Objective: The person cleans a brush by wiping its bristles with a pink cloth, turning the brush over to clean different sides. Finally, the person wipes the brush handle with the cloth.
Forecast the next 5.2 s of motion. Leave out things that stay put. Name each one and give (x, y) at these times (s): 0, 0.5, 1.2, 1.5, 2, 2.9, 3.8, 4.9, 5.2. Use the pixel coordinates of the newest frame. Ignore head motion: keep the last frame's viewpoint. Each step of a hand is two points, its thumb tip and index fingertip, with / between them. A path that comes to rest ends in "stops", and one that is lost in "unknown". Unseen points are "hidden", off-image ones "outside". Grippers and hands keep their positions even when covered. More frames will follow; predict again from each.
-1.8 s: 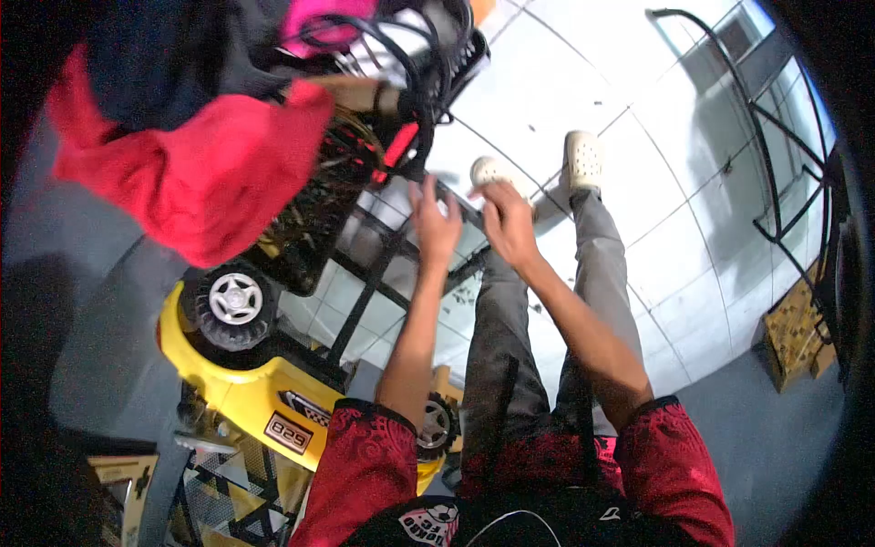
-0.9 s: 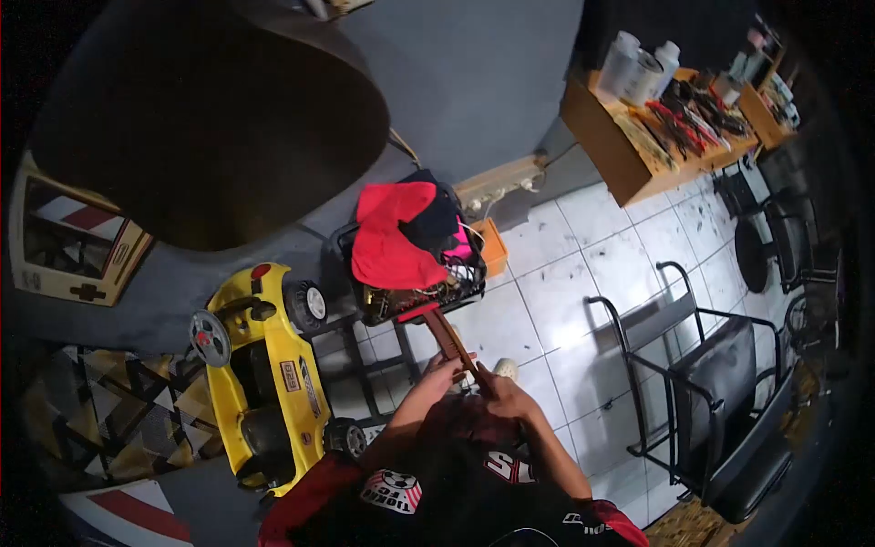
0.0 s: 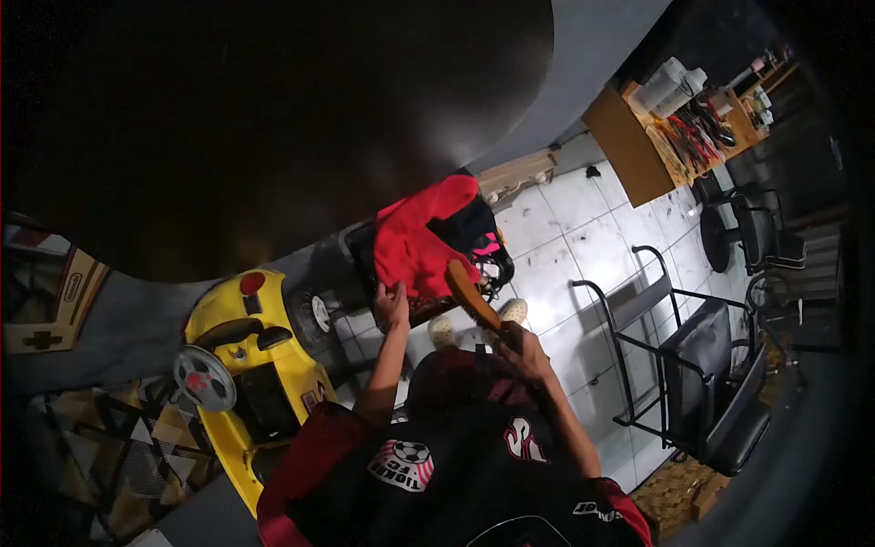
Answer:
pink cloth: (414, 243) (427, 249) (525, 324) (583, 371) (585, 450) (567, 529) (638, 523) (672, 493) (689, 508)
wooden brush: (474, 298) (530, 275) (595, 293) (634, 322) (628, 410) (630, 513) (659, 492) (720, 474) (656, 464)
left hand: (402, 283)/(386, 278) (450, 297)/(425, 287) (591, 372)/(588, 357) (610, 438)/(605, 427) (551, 431)/(556, 422) outside/(594, 544) (634, 543)/(637, 539) (681, 495)/(682, 492) (706, 510)/(706, 505)
right hand: (501, 342)/(504, 329) (513, 325)/(510, 316) (601, 337)/(581, 333) (607, 379)/(604, 369) (629, 467)/(632, 459) (605, 541)/(611, 526) (658, 508)/(658, 499) (718, 489)/(701, 495) (662, 471)/(655, 468)

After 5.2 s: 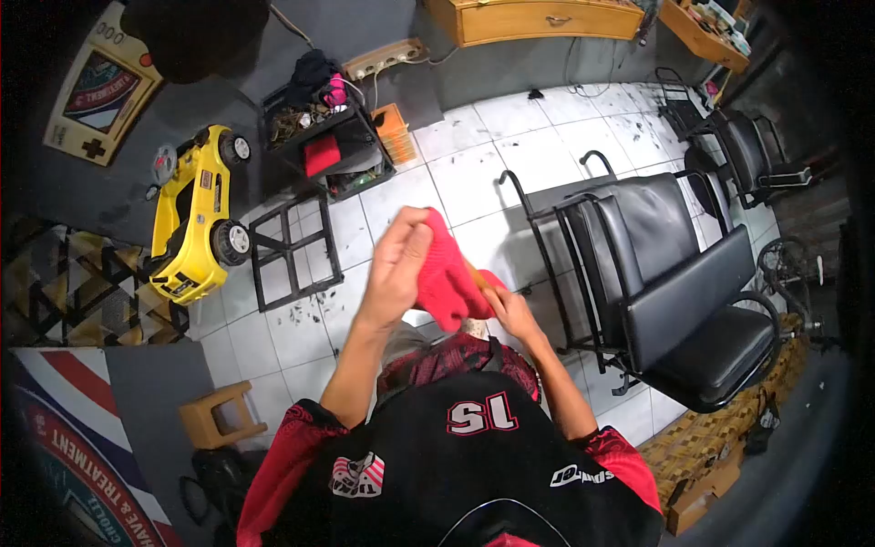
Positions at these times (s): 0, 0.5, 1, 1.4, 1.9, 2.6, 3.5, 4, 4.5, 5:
pink cloth: (444, 278) (453, 263) (390, 260) (416, 283) (388, 298) (376, 286) (422, 293) (361, 311) (412, 280) (380, 275)
wooden brush: (479, 278) (529, 232) (490, 292) (504, 238) (467, 267) (473, 286) (487, 260) (456, 295) (449, 229) (489, 297)
left hand: (426, 228)/(438, 227) (409, 242)/(425, 240) (338, 239)/(348, 220) (393, 260)/(387, 264) (356, 269)/(356, 253) (347, 269)/(342, 262) (381, 279)/(379, 267) (316, 268)/(300, 253) (395, 231)/(395, 225) (309, 214)/(313, 201)
right hand: (488, 291)/(492, 300) (524, 276)/(500, 274) (498, 313)/(505, 320) (504, 287)/(487, 307) (485, 303)/(492, 310) (493, 313)/(502, 316) (498, 293)/(498, 306) (469, 315)/(482, 314) (461, 283)/(450, 292) (494, 313)/(505, 324)

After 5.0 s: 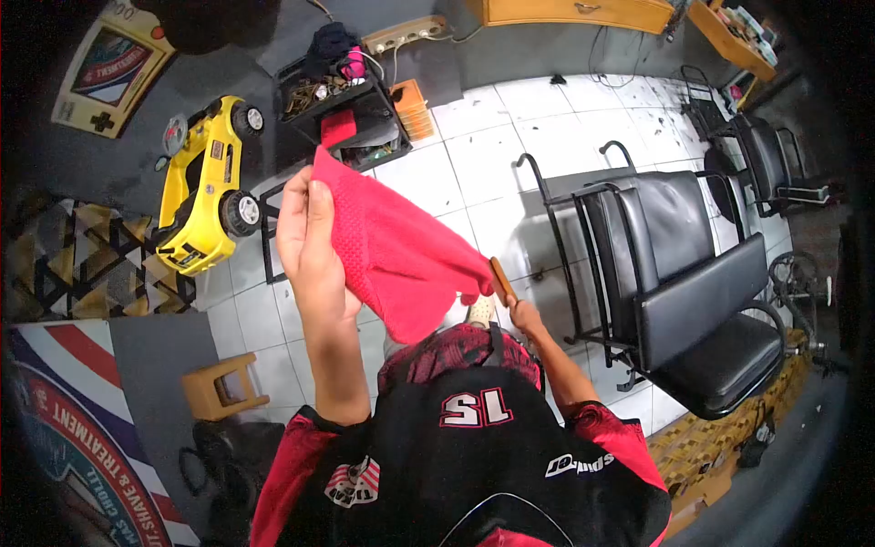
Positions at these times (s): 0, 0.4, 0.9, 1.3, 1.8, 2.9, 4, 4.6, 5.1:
pink cloth: (396, 253) (434, 248) (399, 250) (400, 238) (380, 287) (212, 373) (171, 435) (203, 432) (195, 457)
wooden brush: (502, 280) (456, 208) (503, 282) (449, 238) (489, 283) (309, 271) hidden (246, 352) (368, 376)
left hand: (322, 183)/(327, 169) (412, 180)/(414, 147) (343, 214)/(299, 149) (428, 237)/(380, 146) (334, 283)/(266, 214) (222, 381)/(179, 341) (178, 440)/(142, 408) (180, 421)/(169, 399) (167, 444)/(158, 421)
right hand: (507, 297)/(516, 309) (470, 261)/(449, 263) (512, 296)/(519, 312) (475, 286)/(449, 289) (499, 296)/(508, 309) (330, 312)/(334, 335) (293, 395)/(291, 382) (268, 375)/(274, 393) (371, 381)/(373, 373)

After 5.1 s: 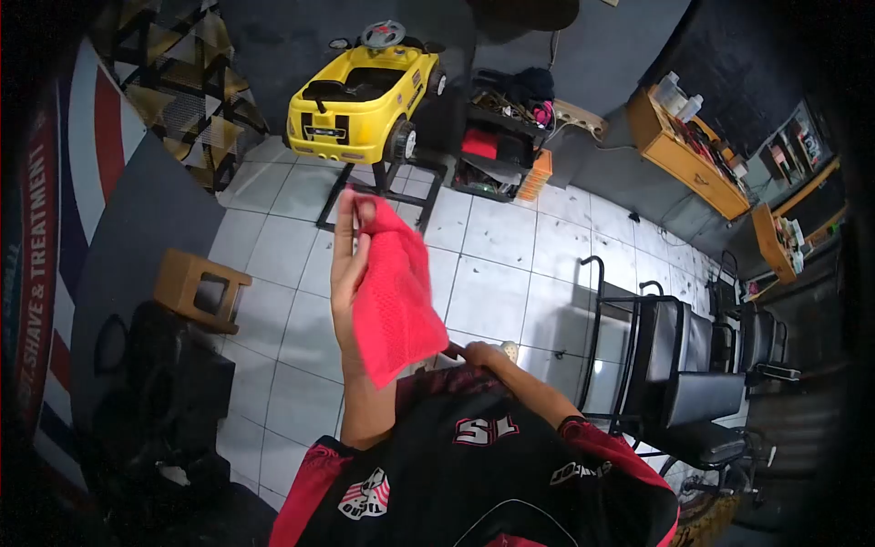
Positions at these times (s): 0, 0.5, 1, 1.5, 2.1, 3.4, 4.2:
pink cloth: (394, 290) (434, 300) (450, 318) (456, 316) (454, 314) (427, 275) (562, 210)
wooden brush: (455, 350) (463, 299) (468, 281) (514, 259) (504, 238) (452, 337) (481, 308)
left hand: (362, 234)/(357, 198) (415, 266)/(423, 268) (457, 301)/(459, 291) (441, 304)/(435, 302) (438, 278)/(435, 286) (392, 205)/(400, 202) (541, 156)/(536, 153)
right hand: (460, 355)/(458, 351) (474, 320)/(475, 339) (474, 317)/(469, 330) (475, 314)/(488, 315) (504, 289)/(496, 301) (463, 346)/(476, 352) (493, 324)/(497, 331)

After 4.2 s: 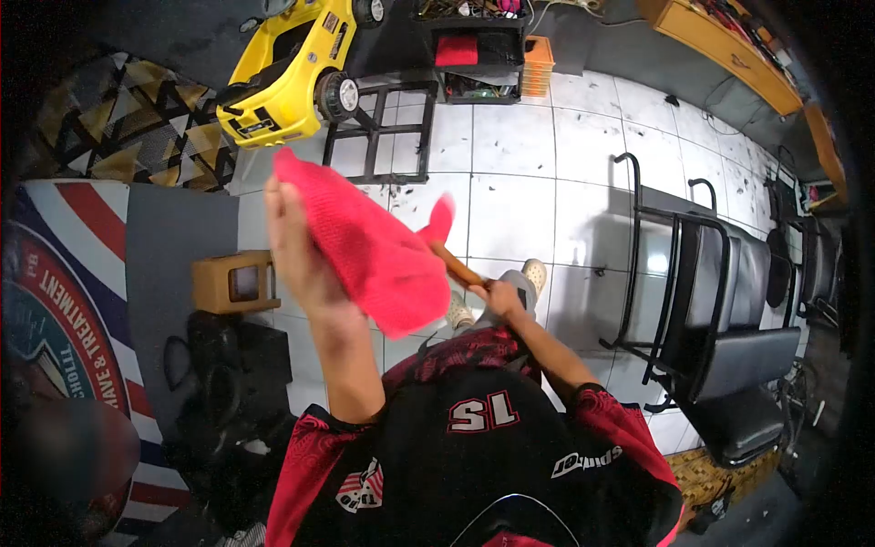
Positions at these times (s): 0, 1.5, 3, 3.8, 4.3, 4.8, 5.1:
pink cloth: (372, 246) (549, 123) (497, 202) (415, 234) (407, 263) (432, 273) (447, 311)
wooden brush: (458, 267) (520, 181) (547, 231) (533, 264) (462, 240) (499, 204) (464, 264)
left hand: (286, 194)/(301, 174) (492, 34)/(508, 39) (330, 101)/(384, 67) (250, 184)/(265, 131) (260, 271)/(157, 238) (338, 285)/(231, 263) (404, 293)/(213, 250)
right hand: (471, 287)/(483, 288) (553, 220)/(527, 229) (560, 254)/(560, 274) (546, 277)/(552, 296) (494, 259)/(505, 274) (532, 234)/(522, 271) (497, 276)/(507, 286)

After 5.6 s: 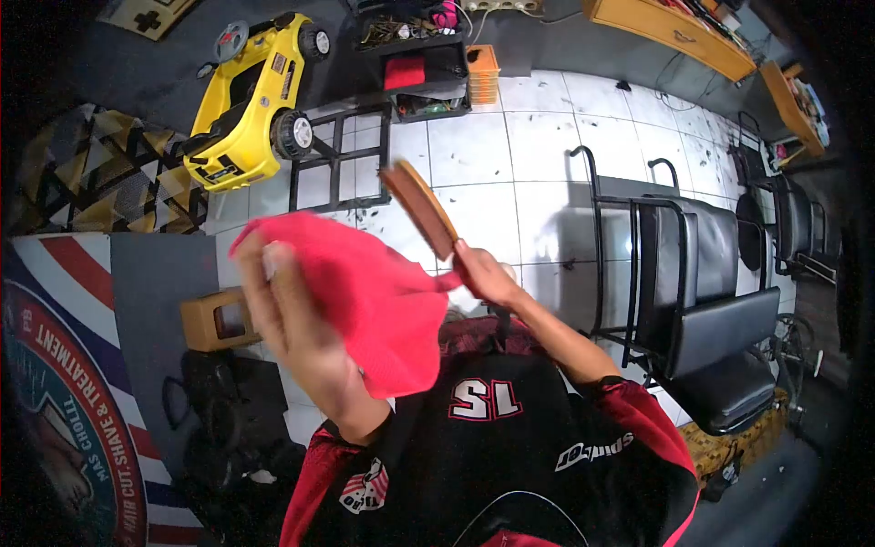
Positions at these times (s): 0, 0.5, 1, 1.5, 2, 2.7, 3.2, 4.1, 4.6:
pink cloth: (362, 298) (299, 319) (379, 274) (311, 326) (394, 326) (344, 350) (291, 362) (275, 323) (307, 296)
wooden brush: (421, 209) (466, 265) (410, 201) (478, 264) (375, 260) (452, 220) (466, 292) (449, 288) (431, 221)
left hand: (267, 260)/(267, 231) (166, 334)/(190, 257) (327, 228)/(340, 219) (211, 331)/(210, 305) (352, 321)/(357, 314) (251, 347)/(267, 336) (218, 380)/(196, 342) (210, 326)/(169, 302) (228, 295)/(196, 262)
right hand: (460, 242)/(460, 277) (484, 276)/(497, 289) (443, 255)/(439, 289) (490, 272)/(504, 284) (445, 287)/(455, 306) (481, 252)/(484, 278) (469, 292)/(482, 298) (455, 293)/(476, 294) (466, 247)/(474, 280)

